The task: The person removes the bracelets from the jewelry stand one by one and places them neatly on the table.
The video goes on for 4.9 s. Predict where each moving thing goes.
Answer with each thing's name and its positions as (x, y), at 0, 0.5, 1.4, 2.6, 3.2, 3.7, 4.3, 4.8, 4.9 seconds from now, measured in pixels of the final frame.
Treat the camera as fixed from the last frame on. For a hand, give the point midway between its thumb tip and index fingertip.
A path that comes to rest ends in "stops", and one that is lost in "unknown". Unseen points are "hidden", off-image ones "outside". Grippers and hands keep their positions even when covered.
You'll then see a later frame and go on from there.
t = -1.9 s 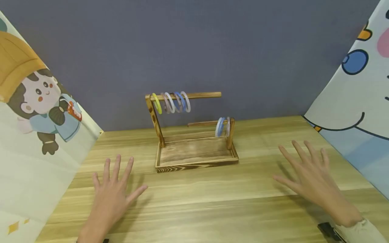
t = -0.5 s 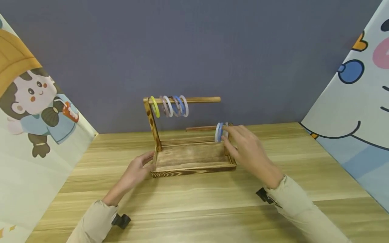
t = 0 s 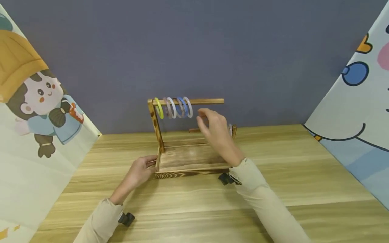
pale lavender bracelet: (188, 107) (187, 107) (190, 107) (196, 107) (197, 108) (200, 107) (212, 108) (227, 107) (229, 108)
right hand: (199, 115) (191, 111) (194, 111) (202, 110) (201, 109) (205, 108) (217, 110) (233, 109) (235, 109)

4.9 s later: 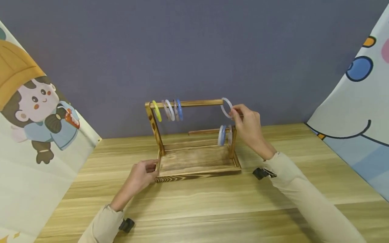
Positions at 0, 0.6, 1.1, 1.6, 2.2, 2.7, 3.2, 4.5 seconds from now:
pale lavender bracelet: (227, 108) (241, 116) (250, 127) (250, 139) (248, 144) (245, 148) stops
right hand: (234, 109) (250, 118) (260, 127) (260, 137) (258, 142) (256, 149) (256, 150) (260, 144)

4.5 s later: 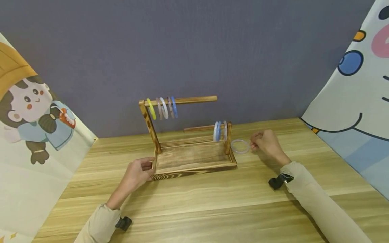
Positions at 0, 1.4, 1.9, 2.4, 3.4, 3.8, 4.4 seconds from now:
blue bracelet: (174, 107) (174, 107) (174, 107) (174, 107) (185, 106) (189, 106) (193, 106)
right hand: (255, 139) (197, 115) (183, 112) (177, 114) (186, 111) (190, 111) (196, 109)

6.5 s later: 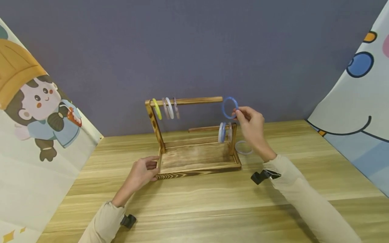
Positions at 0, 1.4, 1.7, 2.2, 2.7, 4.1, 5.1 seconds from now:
blue bracelet: (230, 108) (258, 134) (260, 137) (263, 142) (263, 145) stops
right hand: (237, 110) (269, 132) (272, 136) (274, 139) (274, 146) (275, 147) (254, 129)

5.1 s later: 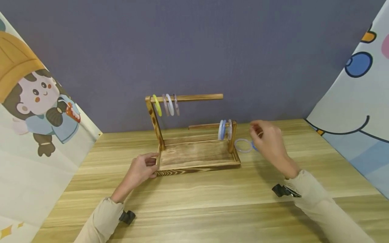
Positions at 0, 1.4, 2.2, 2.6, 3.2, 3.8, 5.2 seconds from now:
translucent brown-streaked bracelet: (177, 105) (177, 105) (188, 104) (192, 104) (197, 104) (205, 101) (242, 104)
right hand: (254, 127) (180, 112) (190, 109) (197, 107) (201, 106) (211, 102) (251, 106)

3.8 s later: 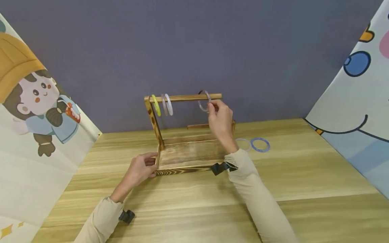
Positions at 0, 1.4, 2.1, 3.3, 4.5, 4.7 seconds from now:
translucent brown-streaked bracelet: (204, 101) (241, 104) (255, 117) (272, 126) (279, 139) (281, 141)
right hand: (209, 102) (249, 106) (266, 118) (285, 123) (291, 137) (292, 140)

